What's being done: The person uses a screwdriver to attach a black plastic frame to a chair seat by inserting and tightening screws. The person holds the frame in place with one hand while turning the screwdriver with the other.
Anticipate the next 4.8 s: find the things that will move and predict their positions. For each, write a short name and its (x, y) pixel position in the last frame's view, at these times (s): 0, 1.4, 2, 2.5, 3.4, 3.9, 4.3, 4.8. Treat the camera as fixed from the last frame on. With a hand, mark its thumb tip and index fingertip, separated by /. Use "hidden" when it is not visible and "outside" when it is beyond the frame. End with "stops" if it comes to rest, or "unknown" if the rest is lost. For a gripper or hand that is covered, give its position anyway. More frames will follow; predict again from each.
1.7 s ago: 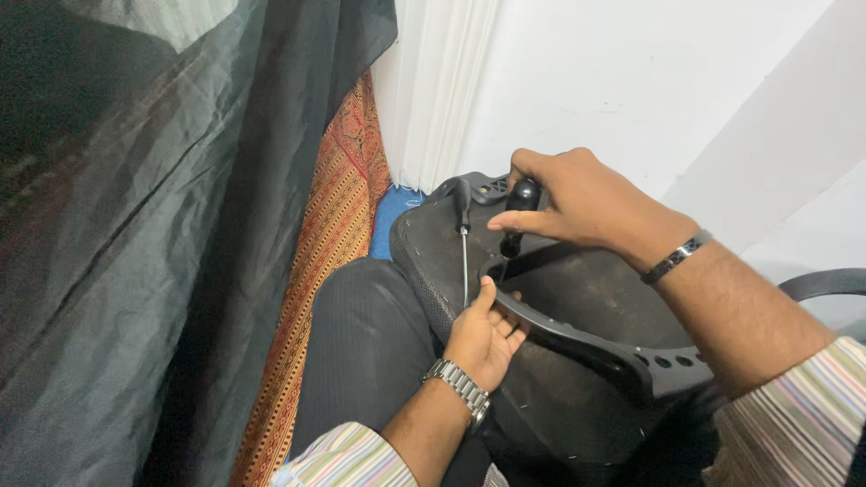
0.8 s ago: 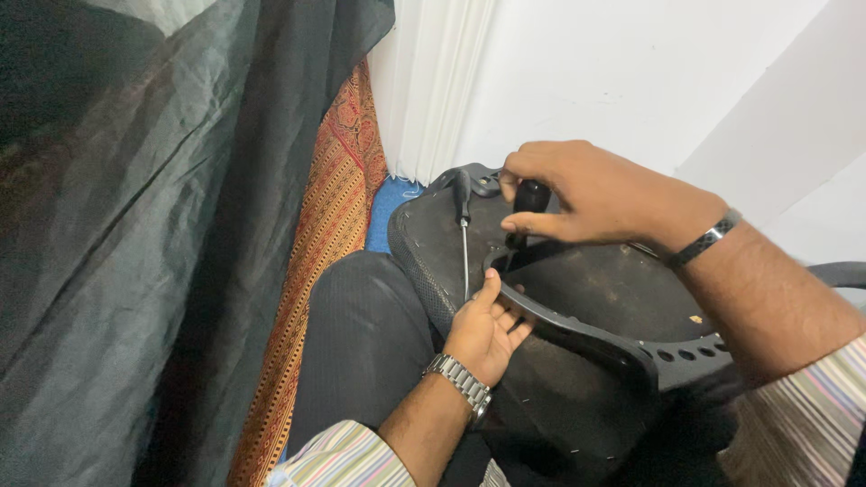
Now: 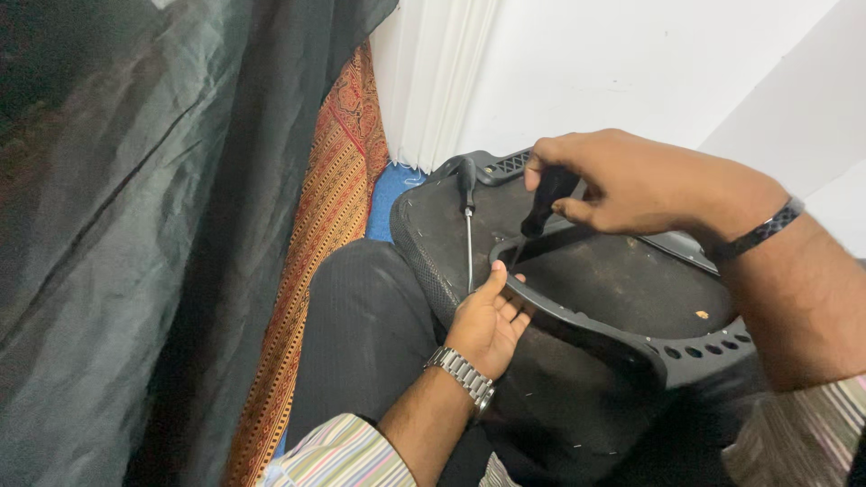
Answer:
black ribbed-handle screwdriver: (541, 206) (536, 203) (519, 192) (522, 183) (519, 188) (545, 188) (548, 186) (600, 172)
right hand: (549, 215)/(525, 182) (525, 187)/(569, 161) (509, 189)/(512, 156) (506, 173)/(505, 128) (500, 199)/(517, 138) (535, 191)/(540, 139) (531, 190)/(524, 150) (569, 162)/(591, 146)

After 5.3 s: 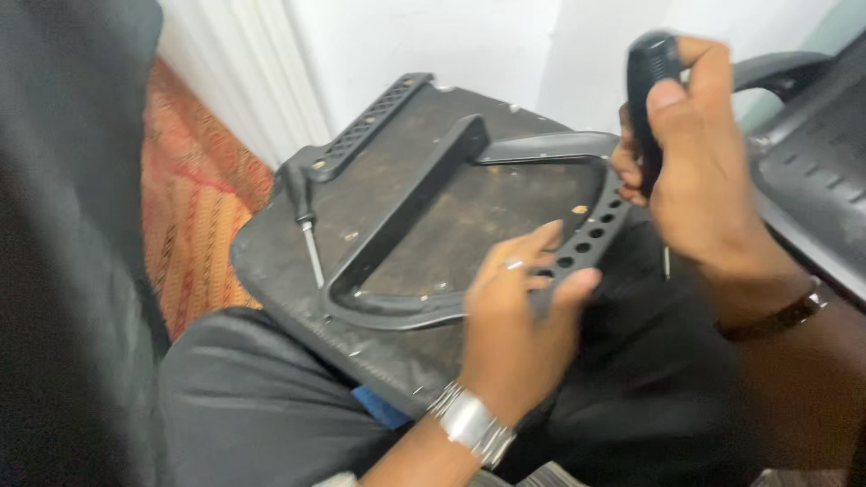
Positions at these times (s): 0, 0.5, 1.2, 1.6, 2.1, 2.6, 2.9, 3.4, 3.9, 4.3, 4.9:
black ribbed-handle screwdriver: (654, 142) (693, 177) (750, 260) (745, 261) (737, 263) stops
black plastic armrest frame: (467, 300) (517, 279) (517, 279) (517, 279) (517, 279) (517, 279) (517, 279) (517, 279) (450, 245) (457, 229) (673, 173)
black chair seat: (440, 237) (440, 237) (440, 237) (440, 237) (440, 237) (440, 237) (440, 237) (440, 237) (415, 193) (424, 188) (400, 175)
left hand: (583, 283)/(548, 232) (701, 207)/(703, 209) (771, 252)/(760, 269) (726, 232)/(730, 249) (744, 246)/(724, 252) (714, 236)/(703, 251) (566, 228)/(609, 215) (453, 215)/(481, 227) (309, 219)/(329, 249) (329, 244)/(368, 267) (383, 183)/(355, 196)
right hand: (663, 77)/(650, 66) (731, 211)/(702, 215) (781, 303)/(804, 308) (698, 255)/(706, 236) (678, 251)/(670, 236) (689, 223)/(692, 223) (614, 259)/(610, 245) (541, 243)/(525, 226) (456, 280)/(447, 238) (412, 257)/(414, 229) (803, 11)/(704, 27)

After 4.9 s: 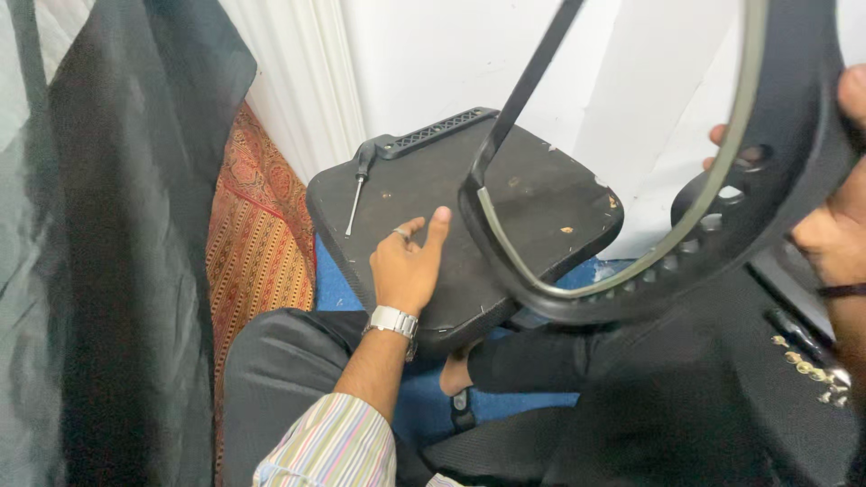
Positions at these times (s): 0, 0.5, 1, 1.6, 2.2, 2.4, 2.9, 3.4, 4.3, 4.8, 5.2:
black plastic armrest frame: (717, 230) (634, 226) (600, 253) (577, 273) (519, 298) (510, 297) (510, 327) (503, 339) (503, 344) (504, 337) (512, 339)
black chair seat: (460, 210) (460, 210) (460, 210) (463, 220) (456, 213) (455, 214) (453, 233) (442, 242) (458, 242) (462, 237) (457, 231)
left hand: (442, 219)/(416, 228) (538, 267)/(527, 257) (541, 310)/(513, 306) (535, 322)/(514, 314) (444, 332)/(422, 316) (429, 324)/(400, 312) (410, 309)/(381, 316) (396, 319)/(384, 323) (335, 286)/(287, 294) (342, 305)/(287, 314) (455, 327)/(410, 279)
right hand: (847, 91)/(752, 99) (712, 203)/(678, 223) (689, 196)/(623, 206) (666, 194)/(623, 218) (586, 272)/(619, 245) (567, 301)/(591, 255) (549, 328)/(542, 287) (537, 347)/(531, 307) (518, 354)/(523, 311) (526, 342)/(525, 300) (533, 345)/(535, 300)

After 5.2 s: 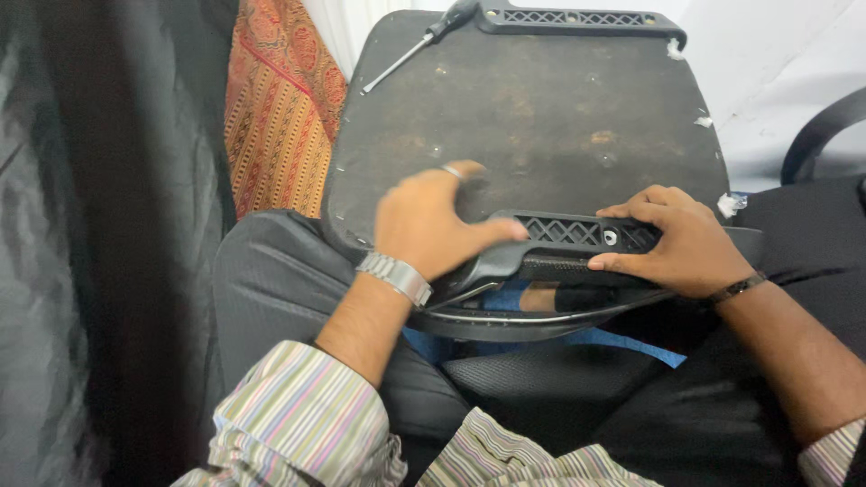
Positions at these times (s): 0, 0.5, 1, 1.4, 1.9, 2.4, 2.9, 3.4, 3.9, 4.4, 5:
black plastic armrest frame: (575, 257) (578, 254) (591, 250) (588, 257) (586, 257) (586, 255) (586, 253) (585, 256) (540, 260) stops
brass screw: hidden hidden hidden hidden hidden hidden hidden hidden (491, 213) (498, 213) (530, 201)
brass screw: hidden hidden hidden hidden hidden hidden hidden hidden (476, 221) (477, 239) hidden
left hand: (516, 234)/(466, 175) (535, 262)/(506, 218) (529, 259)/(502, 220) (523, 260)/(497, 218) (517, 260)/(493, 218) (518, 258)/(497, 213) (525, 258)/(500, 213) (453, 178)/(457, 179) (450, 185)/(483, 171) (453, 200)/(481, 188) (485, 177)/(468, 200)
right hand: (594, 267)/(603, 218) (625, 275)/(621, 224) (731, 274)/(739, 189) (717, 287)/(711, 235) (712, 292)/(708, 239) (711, 283)/(702, 230) (710, 281)/(708, 235) (696, 284)/(708, 198) (536, 230)/(535, 205) (523, 215)/(518, 211) (529, 192)/(523, 169)

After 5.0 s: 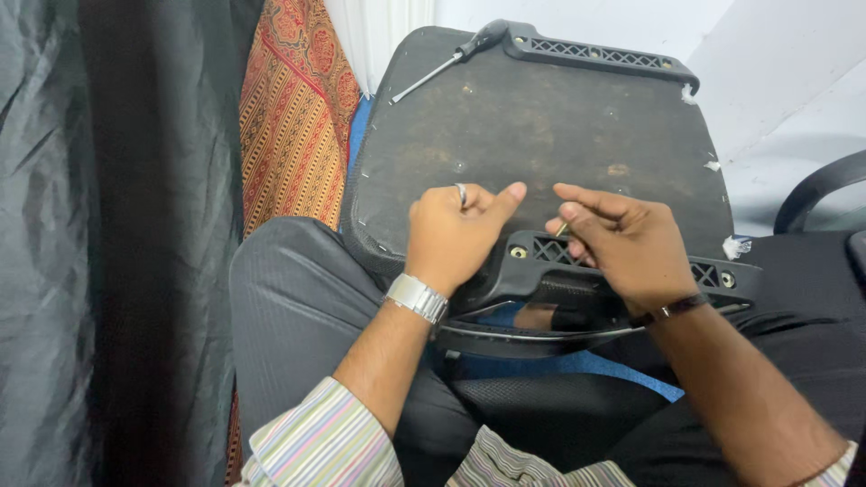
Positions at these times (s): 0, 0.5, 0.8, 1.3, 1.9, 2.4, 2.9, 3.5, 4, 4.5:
black plastic armrest frame: (575, 281) (561, 283) (560, 287) (560, 281) (560, 283) (574, 285) (592, 279) (589, 278) (589, 278) (625, 277)
brass screw: (563, 227) (522, 249) (517, 250) (521, 248) (518, 245) hidden hidden (519, 241) stops
brass screw: hidden hidden hidden hidden hidden hidden (454, 239) hidden hidden (637, 204)
left hand: (521, 199)/(500, 220) (532, 297)/(512, 233) (532, 296)/(514, 235) (523, 303)/(511, 228) (524, 305)/(508, 228) (509, 249)/(495, 226) (449, 221)/(456, 207) (491, 210)/(494, 200) (561, 220)/(539, 211) (595, 239)/(576, 243)
right hand: (561, 218)/(554, 194) (533, 250)/(535, 233) (523, 258)/(524, 238) (527, 253)/(527, 236) (523, 250)/(532, 238) (518, 251)/(536, 241) (514, 247)/(520, 227) (545, 220)/(550, 196) (572, 238)/(555, 243) (654, 201)/(647, 194)

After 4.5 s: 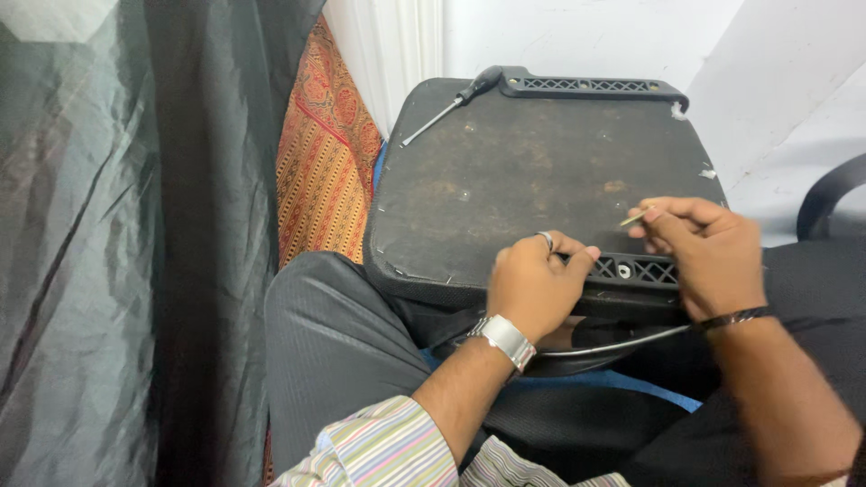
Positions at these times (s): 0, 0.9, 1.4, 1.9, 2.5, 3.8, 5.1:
flathead screwdriver with silver shaft: (457, 101) (457, 101) (457, 101) (457, 101) (457, 101) (457, 101) (471, 120)
brass screw: (633, 218) (628, 267) (623, 266) (635, 262) stops
brass screw: hidden hidden hidden hidden (799, 256) (728, 277) hidden
left hand: (593, 253)/(577, 258) (612, 303)/(592, 250) (609, 297)/(593, 248) (606, 217)/(618, 188) (759, 302)/(739, 233) (711, 294)/(711, 277) (463, 153)/(456, 164)
right hand: (649, 214)/(643, 208) (640, 274)/(639, 259) (620, 273)/(632, 253) (635, 261)/(640, 242) (806, 242)/(811, 230) (731, 281)/(747, 278) (735, 281)/(748, 270)

